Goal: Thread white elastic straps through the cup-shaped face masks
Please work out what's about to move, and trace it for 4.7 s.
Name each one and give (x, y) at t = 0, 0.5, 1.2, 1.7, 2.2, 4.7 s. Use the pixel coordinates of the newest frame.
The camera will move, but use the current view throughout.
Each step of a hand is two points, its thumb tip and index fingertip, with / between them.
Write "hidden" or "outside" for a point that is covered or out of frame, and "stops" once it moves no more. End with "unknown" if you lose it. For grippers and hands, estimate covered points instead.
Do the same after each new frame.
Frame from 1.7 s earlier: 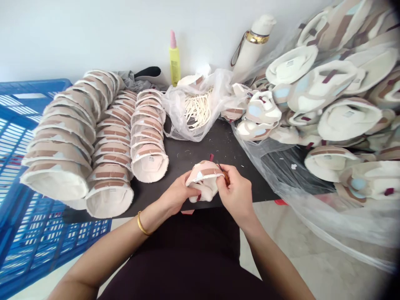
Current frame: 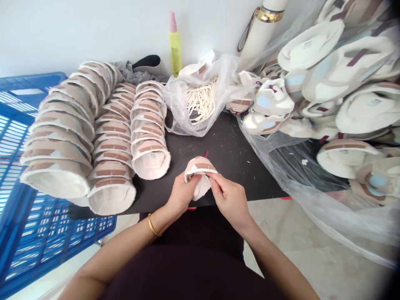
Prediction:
white and tan cup-shaped fabric piece: (200, 176) (196, 167) (214, 189) (200, 201) (140, 183) (142, 182)
clear plastic bag of white elastic straps: (200, 99) (200, 99) (200, 99) (200, 99) (200, 99) (205, 82)
left hand: (202, 174)/(202, 175) (189, 163)/(192, 161) (197, 181)/(193, 179) (196, 199)/(194, 192) (125, 209)/(134, 201) (169, 160)/(175, 160)
right hand: (214, 180)/(204, 173) (225, 202)/(217, 197) (222, 191)/(219, 189) (213, 210)/(202, 200) (170, 175)/(154, 178) (210, 78)/(208, 78)

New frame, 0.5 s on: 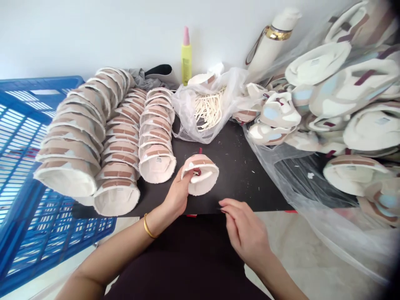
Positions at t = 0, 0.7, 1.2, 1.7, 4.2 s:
white and tan cup-shaped fabric piece: (201, 174) (219, 198) (204, 209) (147, 187) (149, 186)
clear plastic bag of white elastic straps: (208, 107) (208, 107) (208, 107) (208, 107) (213, 92)
left hand: (194, 170)/(196, 167) (201, 188)/(197, 185) (200, 207)/(197, 199) (129, 212)/(139, 205) (176, 166)/(181, 166)
right hand: (228, 211)/(221, 206) (225, 200)/(222, 198) (216, 219)/(205, 208) (175, 181)/(159, 182) (218, 88)/(216, 88)

